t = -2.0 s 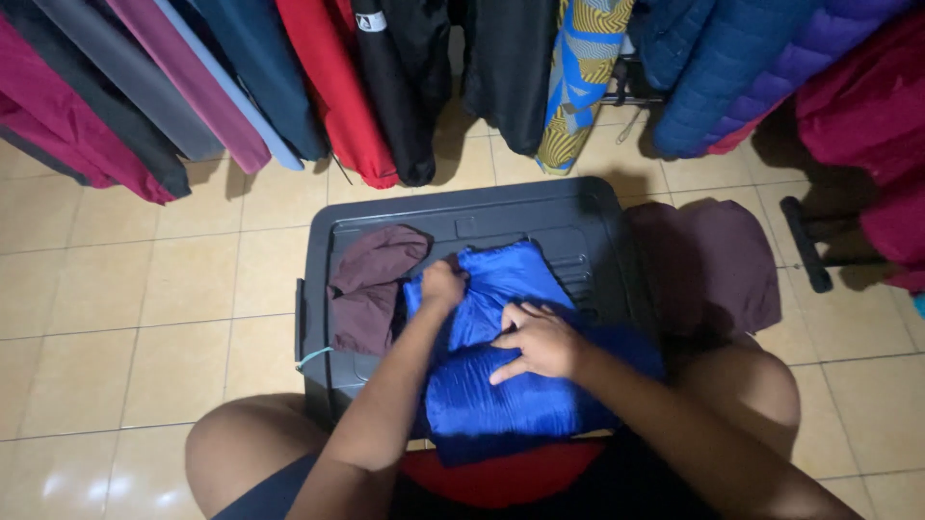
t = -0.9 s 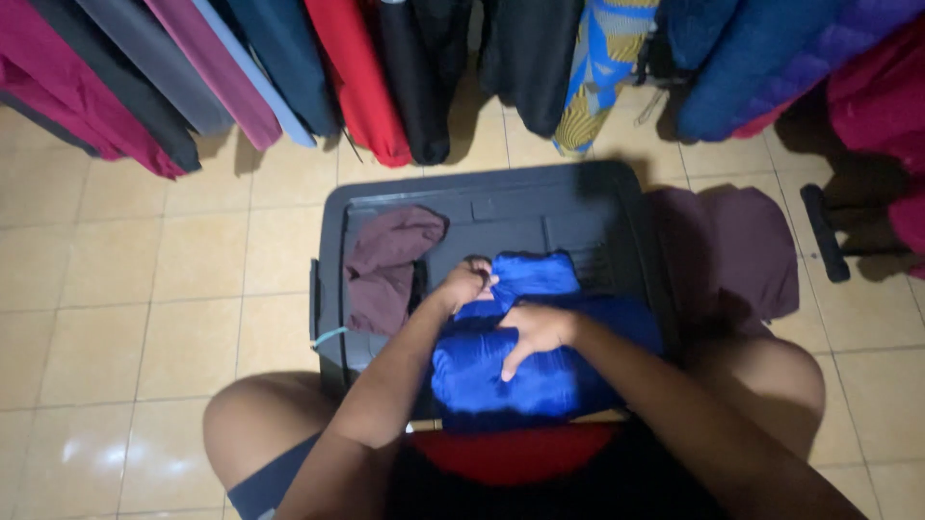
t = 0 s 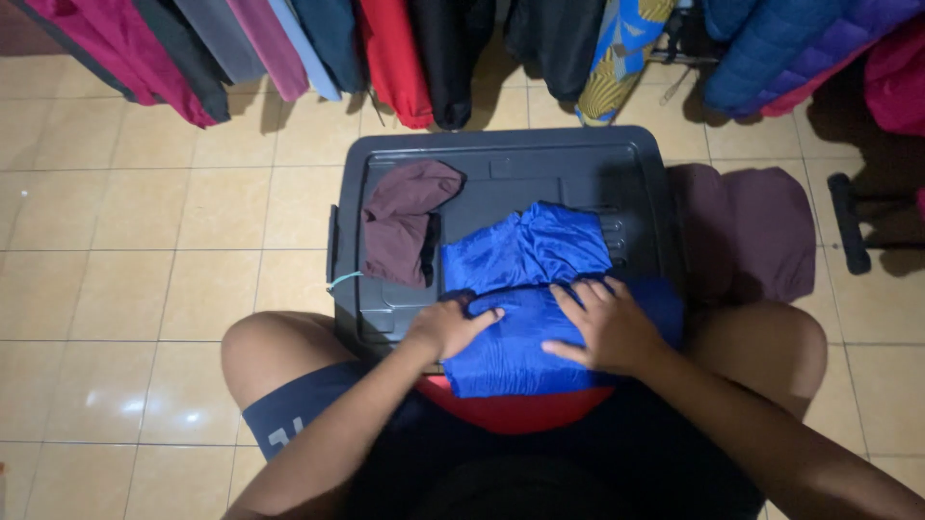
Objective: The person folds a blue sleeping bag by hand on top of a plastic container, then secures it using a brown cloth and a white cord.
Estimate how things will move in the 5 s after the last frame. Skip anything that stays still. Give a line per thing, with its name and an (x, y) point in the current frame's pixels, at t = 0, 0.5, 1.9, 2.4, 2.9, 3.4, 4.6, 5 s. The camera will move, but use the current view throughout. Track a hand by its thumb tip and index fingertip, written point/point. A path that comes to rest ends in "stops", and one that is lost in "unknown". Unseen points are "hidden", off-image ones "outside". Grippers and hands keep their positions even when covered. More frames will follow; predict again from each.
blue sleeping bag: (546, 312) (543, 305) (552, 303) (568, 317) (564, 324) (562, 324) (553, 336) (556, 323)
left hand: (504, 308)/(476, 301) (504, 291)/(480, 294) (531, 236)/(526, 226) (543, 294)/(551, 290) (522, 308)/(522, 286) (516, 228)/(506, 228) (518, 375)/(558, 329) (514, 361)/(553, 300)
right hand: (547, 351)/(552, 291) (550, 343)/(560, 287) (523, 363)/(508, 285) (519, 381)/(545, 288) (521, 393)/(536, 286) (514, 399)/(531, 314) (523, 295)/(523, 252) (623, 406)/(561, 294)

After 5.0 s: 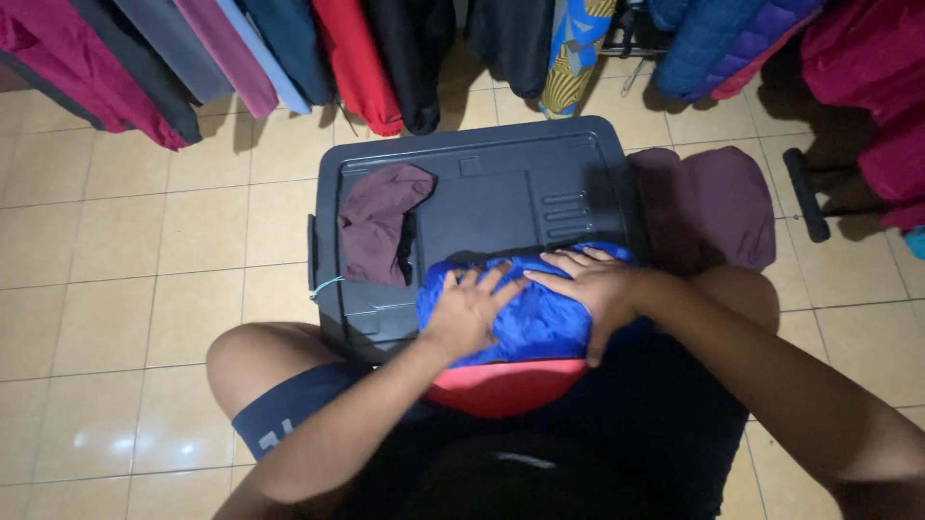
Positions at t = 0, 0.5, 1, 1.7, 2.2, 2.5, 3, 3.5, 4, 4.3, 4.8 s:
left hand: (492, 343)/(523, 282) (506, 348)/(526, 279) (535, 322)/(532, 269) (517, 349)/(543, 333) (523, 341)/(535, 322) (508, 343)/(527, 333) (508, 360)/(530, 320) (492, 354)/(501, 292) (498, 334)/(501, 299) (499, 357)/(515, 299) (495, 330)/(515, 313)
right hand: (595, 372)/(530, 276) (573, 341)/(551, 300) (520, 360)/(531, 334) (551, 309)/(526, 240) (573, 363)/(550, 295) (519, 315)/(510, 256) (540, 360)/(511, 273) (543, 356)/(521, 268) (526, 375)/(509, 271) (528, 354)/(509, 268) (523, 376)/(500, 273)

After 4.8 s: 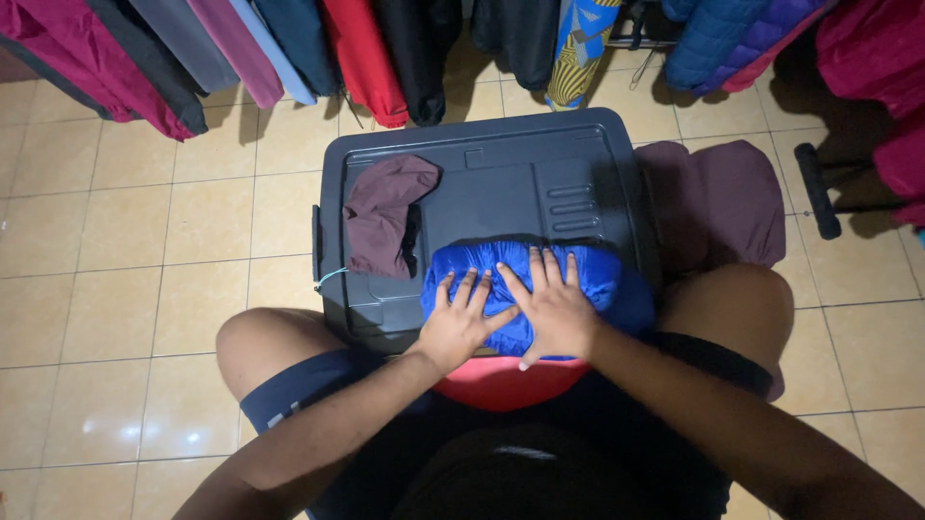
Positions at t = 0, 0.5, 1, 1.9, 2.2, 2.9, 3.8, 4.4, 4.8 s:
blue sleeping bag: (533, 298) (536, 285) (536, 284) (537, 282) (555, 264) (555, 257) (559, 258) (558, 252) (498, 271)
brown drawstring cloth sack: (384, 212) (384, 212) (384, 212) (384, 212) (390, 205) (390, 193) (395, 243) (406, 236) (394, 233)
left hand: (497, 323)/(518, 307) (475, 327)/(504, 299) (481, 314)/(498, 299) (480, 313)/(497, 289) (382, 240)/(377, 216) (394, 220)/(396, 217) (348, 265)/(345, 257) (372, 222)/(372, 219) (365, 259)/(362, 251)
right hand: (524, 370)/(504, 265) (528, 339)/(507, 252) (522, 350)/(496, 255) (522, 328)/(495, 259) (541, 296)/(540, 236) (538, 285)/(543, 222) (534, 280)/(547, 217) (562, 280)/(581, 224) (519, 307)/(523, 243)

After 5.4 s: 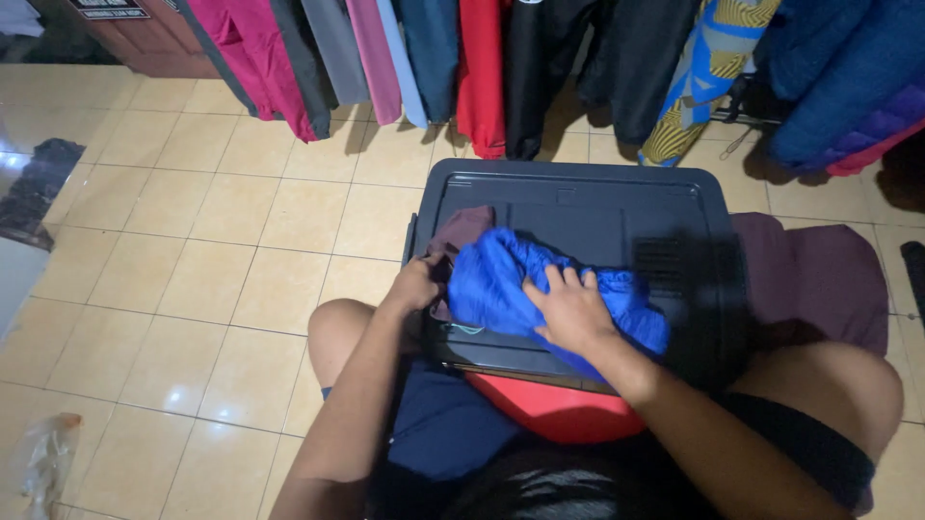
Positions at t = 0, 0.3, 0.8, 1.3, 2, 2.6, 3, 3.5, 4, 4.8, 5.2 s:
blue sleeping bag: (549, 299) (549, 325) (627, 296) (644, 293) (644, 291) (652, 294) (648, 295) (625, 283) (555, 303) (560, 307) (559, 309)
brown drawstring cloth sack: (455, 241) (473, 237) (461, 259) (470, 246) (475, 229) (480, 259) (484, 255) (485, 256) (472, 224) stops
left hand: (442, 283)/(444, 260) (455, 274)/(448, 229) (437, 298)/(435, 287) (445, 231)/(449, 225) (462, 155)/(452, 158) (454, 308)/(446, 272) (475, 285)/(469, 273) (474, 272)/(482, 273) (454, 250)/(465, 237) (471, 234)/(465, 242) (504, 267)/(494, 242)
right hand: (541, 332)/(525, 283) (559, 364)/(528, 329) (616, 323)/(629, 285) (629, 324)/(646, 275) (620, 316)/(643, 265) (625, 321)/(650, 268) (625, 328)/(645, 262) (621, 306)/(645, 265) (554, 335)/(534, 296) (556, 347)/(530, 305) (555, 346)/(534, 302)

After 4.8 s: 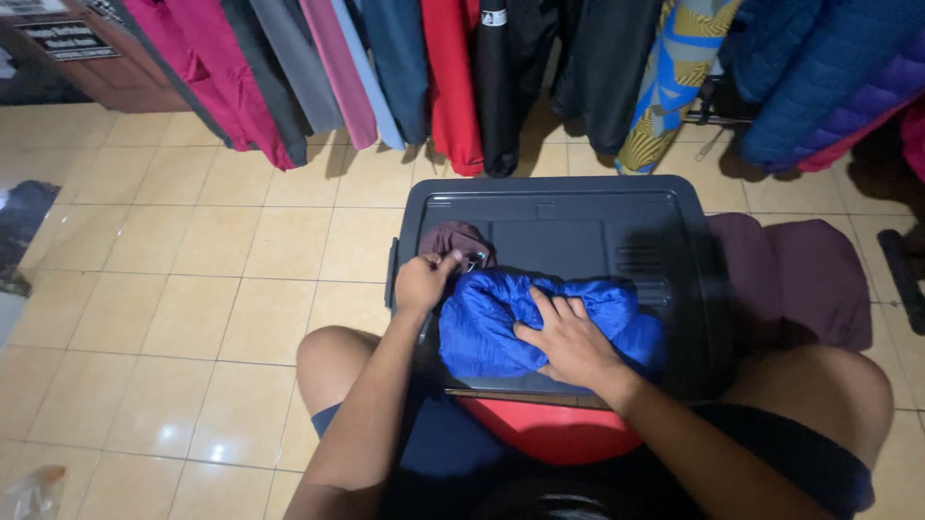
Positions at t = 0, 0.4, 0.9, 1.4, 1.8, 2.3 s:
blue sleeping bag: (546, 328) (545, 330) (549, 335) (553, 339) (551, 324) (547, 307)
brown drawstring cloth sack: (455, 246) (454, 248) (450, 261) (449, 266) (449, 259) (446, 246)
left hand: (453, 257)/(448, 266) (487, 291)/(476, 265) (483, 322)/(477, 295) (484, 324)/(476, 303) (475, 305)/(463, 285) (456, 309)/(444, 301)
right hand: (545, 368)/(515, 328) (543, 368)/(519, 324) (519, 392)/(492, 299) (498, 400)/(491, 306) (508, 360)/(495, 289) (497, 304)/(510, 251)

